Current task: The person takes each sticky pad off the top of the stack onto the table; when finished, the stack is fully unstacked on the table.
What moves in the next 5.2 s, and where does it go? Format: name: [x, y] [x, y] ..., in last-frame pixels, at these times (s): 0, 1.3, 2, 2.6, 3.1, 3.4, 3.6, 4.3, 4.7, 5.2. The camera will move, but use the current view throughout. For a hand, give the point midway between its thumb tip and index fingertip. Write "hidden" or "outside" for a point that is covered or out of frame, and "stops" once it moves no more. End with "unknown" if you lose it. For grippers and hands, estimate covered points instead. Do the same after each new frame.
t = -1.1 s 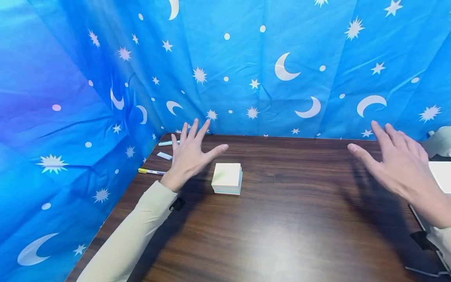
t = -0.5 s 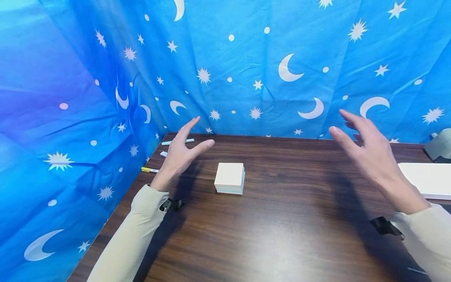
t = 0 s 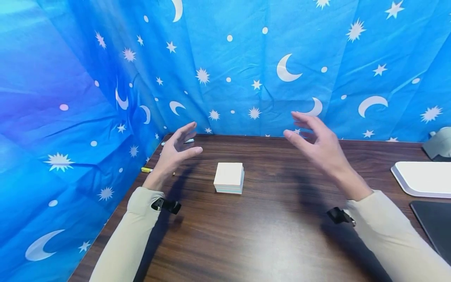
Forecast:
pale yellow sticky pad: [228, 173] [228, 173] [228, 173] [228, 173] [228, 173] [229, 171] [230, 170] [238, 148] [243, 146] [245, 150]
left hand: [200, 135] [215, 170] [222, 177] stops
right hand: [291, 124] [241, 159] [241, 171] [242, 173] [242, 172] [242, 170] [243, 168] [251, 148] [255, 145] [256, 148]

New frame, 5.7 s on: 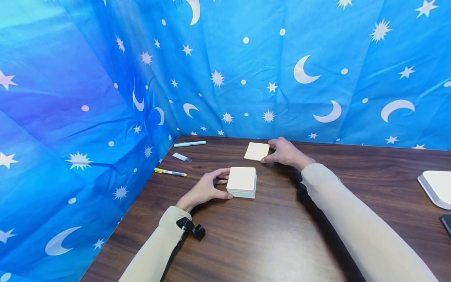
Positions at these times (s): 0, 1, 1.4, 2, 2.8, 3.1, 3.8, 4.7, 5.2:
pale yellow sticky pad: [241, 178] [241, 178] [241, 178] [241, 177] [243, 175] [244, 172] [268, 155] [284, 154] [283, 155]
right hand: [269, 151] [259, 164] [257, 174] [257, 178] [257, 176] [258, 172] [281, 155] [295, 153] [296, 157]

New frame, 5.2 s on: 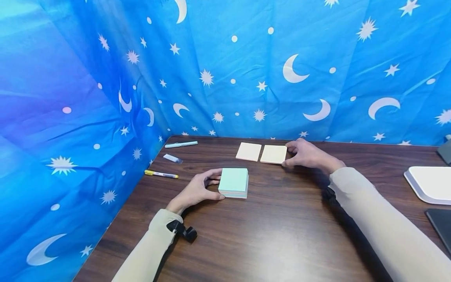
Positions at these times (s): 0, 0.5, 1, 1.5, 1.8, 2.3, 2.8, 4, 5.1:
mint green sticky pad: [233, 179] [233, 179] [233, 179] [233, 179] [233, 179] [233, 179] [234, 180] [240, 176] [297, 154]
right hand: [286, 155] [285, 152] [269, 154] [254, 163] [250, 171] [249, 180] [248, 180] [254, 175] [310, 154]

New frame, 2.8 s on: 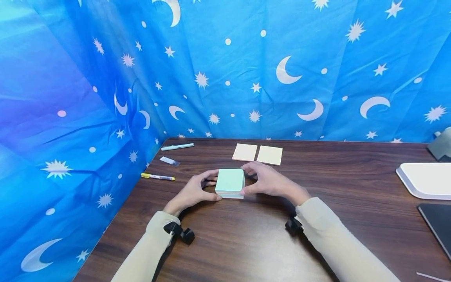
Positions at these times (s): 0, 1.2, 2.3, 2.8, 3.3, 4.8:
mint green sticky pad: [230, 180] [236, 176] [291, 153] [298, 156] stops
right hand: [244, 179] [250, 174] [305, 153] [311, 155] [313, 157] [254, 164]

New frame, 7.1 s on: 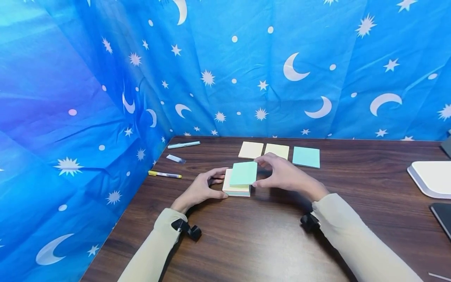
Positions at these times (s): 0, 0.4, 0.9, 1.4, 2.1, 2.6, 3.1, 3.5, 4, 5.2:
mint green sticky pad: [244, 173] [258, 165] [288, 155] [320, 149] [341, 156] [341, 161] stops
right hand: [257, 172] [272, 165] [303, 155] [336, 149] [358, 155] [358, 162] [338, 156] [298, 158] [260, 167] [251, 180]

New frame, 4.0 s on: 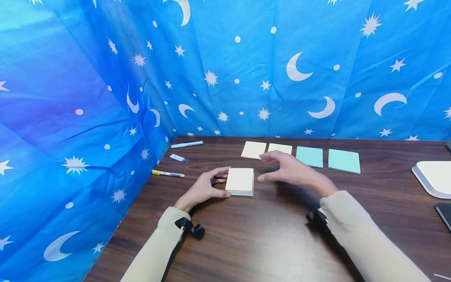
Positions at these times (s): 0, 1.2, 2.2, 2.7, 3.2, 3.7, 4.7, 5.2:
pale yellow sticky pad: [240, 179] [240, 179] [243, 178] [243, 175] [252, 168] [267, 166] [270, 171] [266, 173]
right hand: [263, 166] [253, 179] [254, 177] [256, 175] [265, 168] [279, 165] [282, 172] [277, 170]

